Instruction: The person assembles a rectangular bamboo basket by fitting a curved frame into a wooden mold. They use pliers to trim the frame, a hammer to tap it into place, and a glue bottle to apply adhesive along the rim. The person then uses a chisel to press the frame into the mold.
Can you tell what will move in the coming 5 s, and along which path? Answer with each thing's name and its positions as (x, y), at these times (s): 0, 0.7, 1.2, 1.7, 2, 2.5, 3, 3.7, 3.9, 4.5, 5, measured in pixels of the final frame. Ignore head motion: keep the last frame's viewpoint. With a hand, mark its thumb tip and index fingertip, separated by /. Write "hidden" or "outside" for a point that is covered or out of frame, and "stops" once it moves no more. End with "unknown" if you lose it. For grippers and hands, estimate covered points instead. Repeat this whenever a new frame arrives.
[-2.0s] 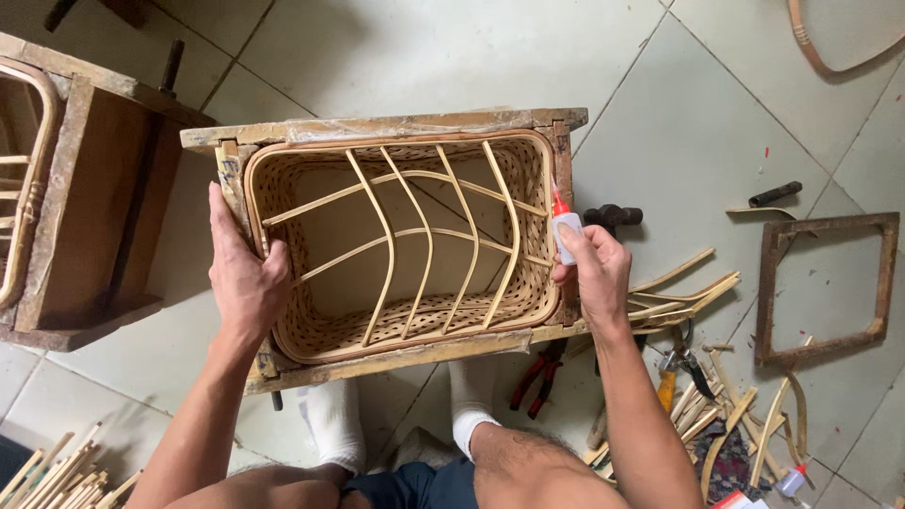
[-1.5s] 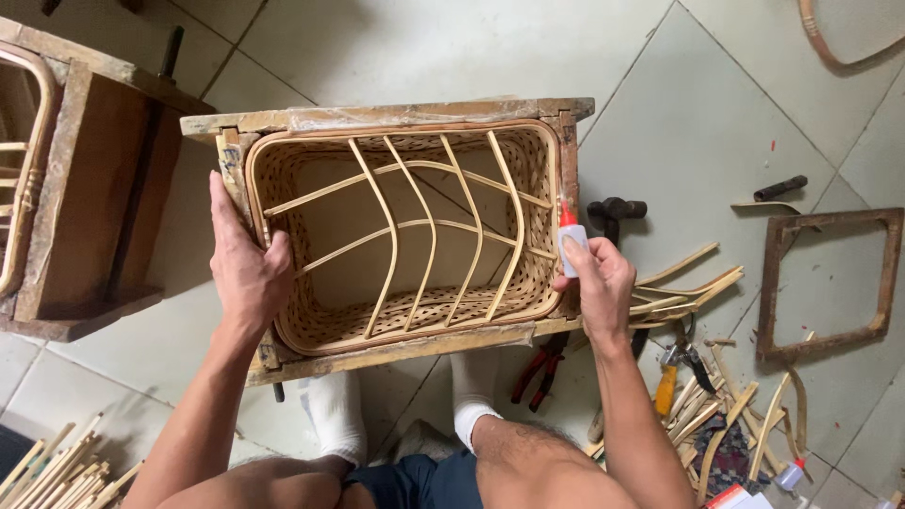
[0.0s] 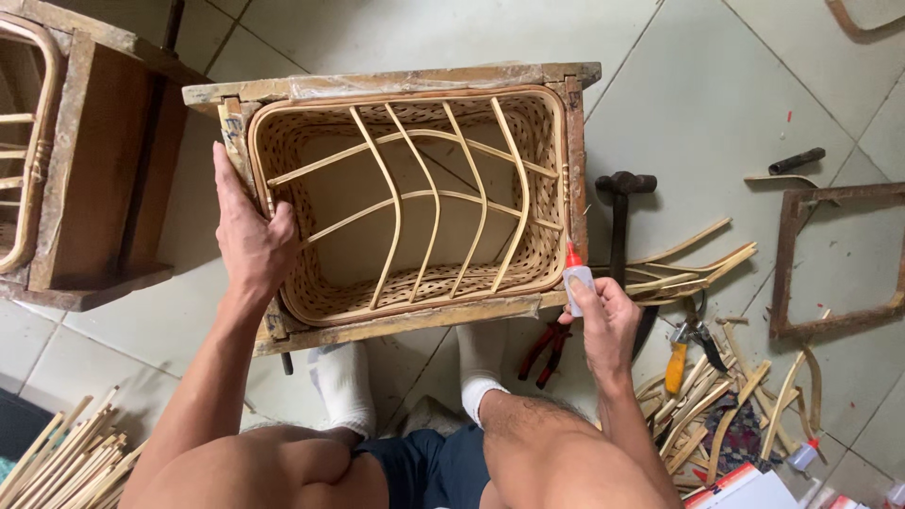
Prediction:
small white glue bottle with red nozzle: (577, 283) (581, 334) (571, 316) (555, 315) (544, 317) (518, 314) (477, 317) (436, 315) (438, 317) (393, 318) (370, 322)
left hand: (280, 203)/(207, 142) (267, 190)/(194, 121) (267, 277)/(199, 225) (259, 306)/(204, 264) (259, 307)/(208, 266) (260, 304)/(207, 263) (258, 305)/(204, 262) (253, 306)/(199, 261) (255, 307)/(198, 262) (251, 310)/(196, 265) (248, 312)/(196, 267)
right hand: (578, 282)/(574, 292) (573, 347)/(580, 326) (574, 334)/(582, 297) (561, 333)/(566, 300) (552, 334)/(553, 298) (531, 335)/(529, 299) (490, 335)/(487, 299) (449, 336)/(443, 297) (452, 336)/(446, 297) (410, 337)/(398, 297) (384, 339)/(377, 304)

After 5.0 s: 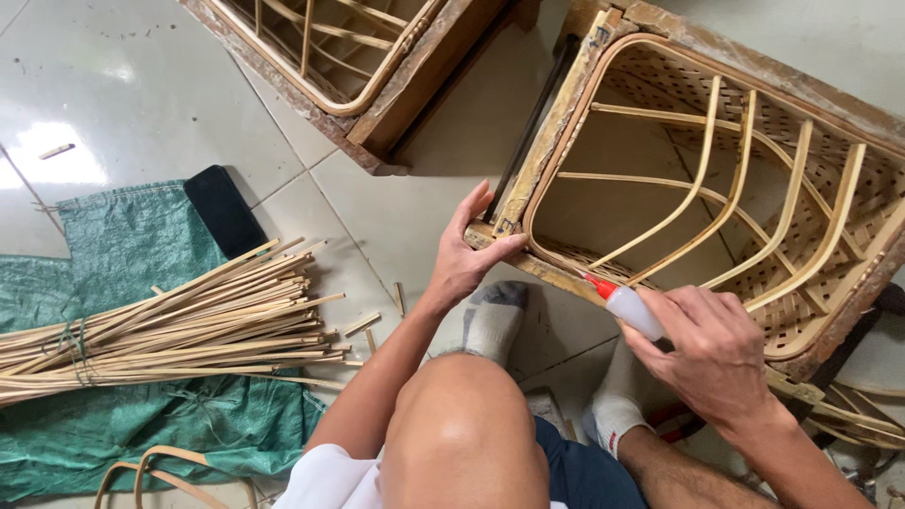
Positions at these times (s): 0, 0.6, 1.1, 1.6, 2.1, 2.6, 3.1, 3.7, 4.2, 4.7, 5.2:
small white glue bottle with red nozzle: (628, 307) (607, 297) (644, 245) (589, 169) (584, 154) (600, 121) (624, 82) (643, 38) (682, 0) (751, 88) (764, 99)
right hand: (631, 329)/(649, 295) (609, 319)/(628, 286) (645, 277)/(656, 228) (617, 159)/(586, 140) (609, 138)/(587, 118) (623, 108)/(597, 92) (647, 59)/(625, 52) (663, 12)/(647, 4) outside (743, 114)/(767, 69) (758, 126)/(781, 84)

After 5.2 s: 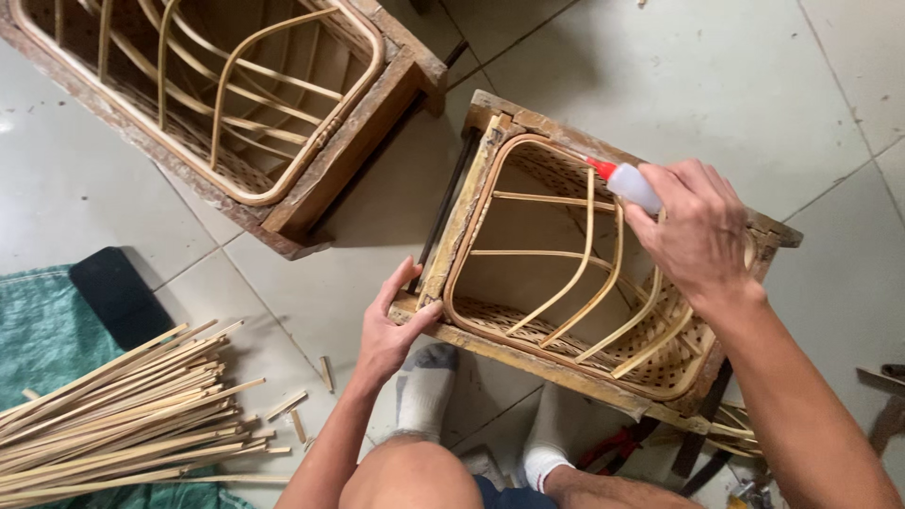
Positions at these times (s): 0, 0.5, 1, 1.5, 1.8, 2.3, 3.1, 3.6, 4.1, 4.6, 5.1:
small white glue bottle with red nozzle: (629, 185) (682, 213) (709, 228) (845, 227) (738, 245) (731, 243) (734, 340) (723, 372) (696, 397) (675, 426) (683, 448)
left hand: (435, 307)/(410, 259) (436, 307)/(411, 261) (432, 307)/(408, 262) (429, 306)/(407, 263) (424, 301)/(399, 258) (424, 303)/(401, 260) (428, 297)/(410, 261) (427, 299)/(410, 264) (427, 302)/(413, 267) (426, 299)/(411, 268) (422, 290)/(408, 269)
right hand: (628, 205)/(640, 174) (677, 232)/(695, 201) (706, 248)/(721, 219) (841, 251)/(816, 215) (724, 263)/(754, 230) (732, 258)/(751, 231) (743, 344)/(724, 347) (729, 376)/(710, 380) (703, 401)/(686, 410) (683, 429)/(667, 430) (665, 460)/(698, 436)

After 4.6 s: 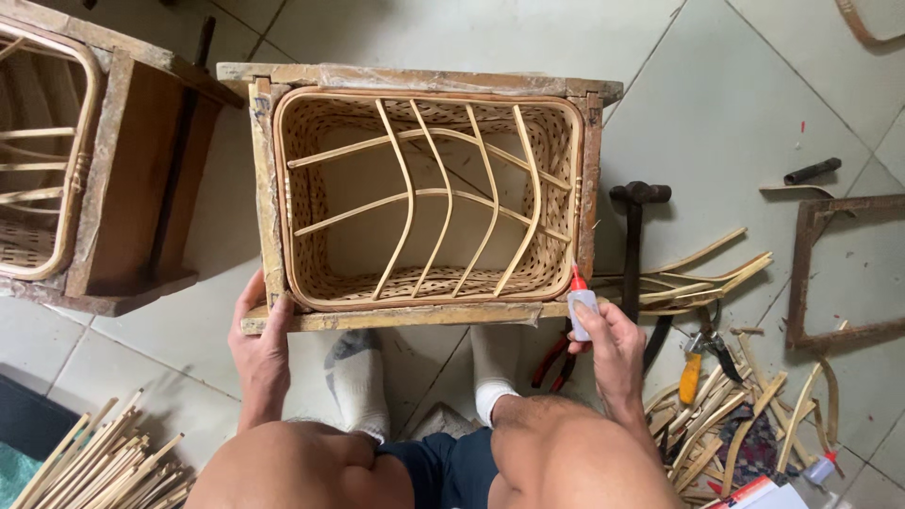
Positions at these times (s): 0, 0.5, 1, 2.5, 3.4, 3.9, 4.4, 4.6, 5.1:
small white glue bottle with red nozzle: (581, 310) (580, 329) (594, 320) (504, 316) (468, 326) (428, 328) (395, 324) (382, 326) (365, 324)
left hand: (282, 298)/(264, 273) (272, 292)/(258, 276) (280, 294)/(252, 269) (280, 296)/(238, 269) (276, 300)/(230, 271) stops
right hand: (586, 309)/(578, 316) (571, 346)/(587, 312) (600, 335)/(602, 302) (512, 332)/(507, 298) (473, 342)/(468, 306) (439, 342)/(429, 314) (405, 336)/(400, 313) (391, 339)/(384, 313) (374, 336)/(368, 308)

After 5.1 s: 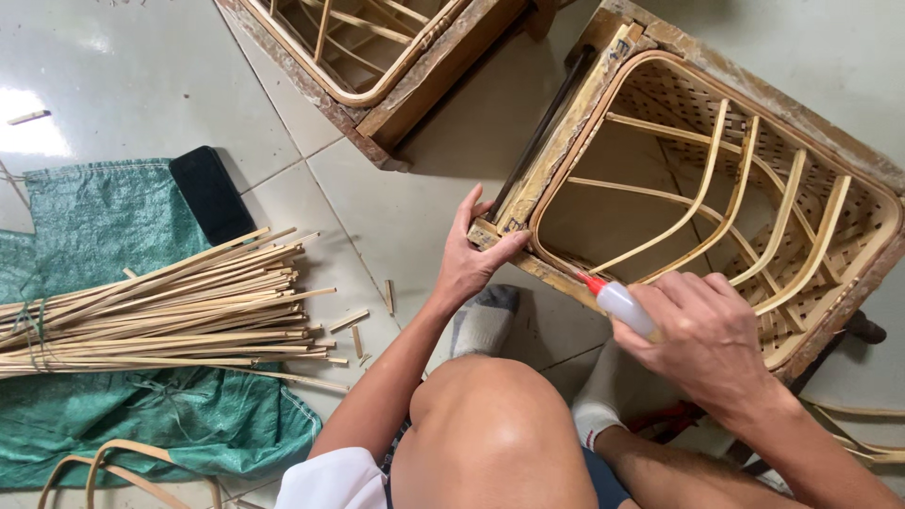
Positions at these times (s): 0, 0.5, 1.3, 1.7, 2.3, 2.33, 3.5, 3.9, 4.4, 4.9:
small white glue bottle with red nozzle: (622, 305) (616, 185) (609, 159) (606, 152) (627, 121) (628, 120) (737, 32) (712, 34) (772, 108) (793, 122)
right hand: (622, 320)/(638, 294) (642, 183)/(623, 159) (636, 147)/(608, 131) (631, 140)/(613, 122) (655, 111)/(636, 96) (657, 112)/(637, 96) (755, 35)/(754, 12) (738, 27)/(732, 7) (762, 132)/(793, 97) (782, 147)/(810, 111)

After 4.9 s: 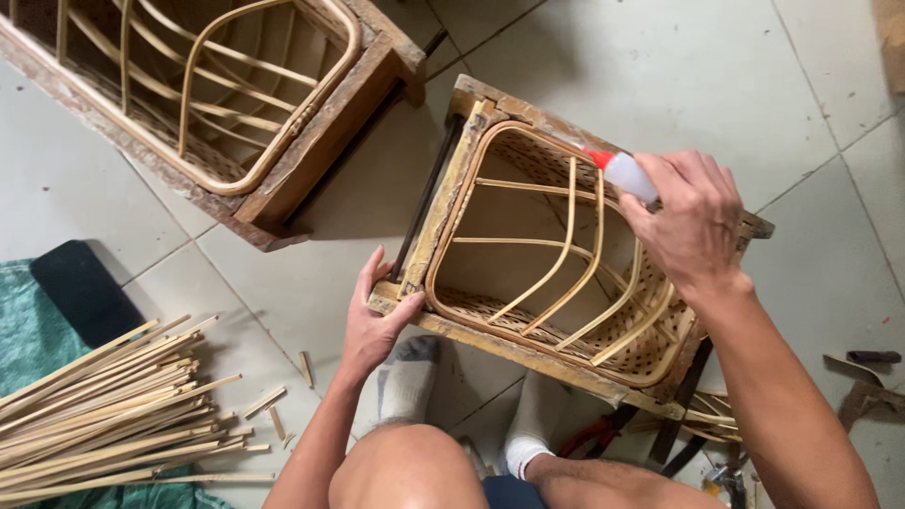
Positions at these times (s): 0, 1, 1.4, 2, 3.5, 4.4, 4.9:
small white glue bottle with red nozzle: (626, 174) (794, 324) (741, 300) hidden hidden hidden (757, 287)
wooden mold holding a woven bamboo basket: (568, 250) (568, 250) (568, 250) (598, 262) (688, 277) (805, 188) (605, 188)
left hand: (418, 296)/(379, 247) (393, 291)/(373, 264) (369, 298)/(344, 282) (390, 249)/(423, 284) (494, 245)/(494, 282) (695, 243)/(724, 102) (473, 306)/(475, 239)
right hand: (623, 194)/(636, 165) (781, 324)/(795, 320) (731, 293)/(754, 296) (744, 116)/(711, 117) (757, 48)/(751, 80) outside (586, 340)/(590, 334)

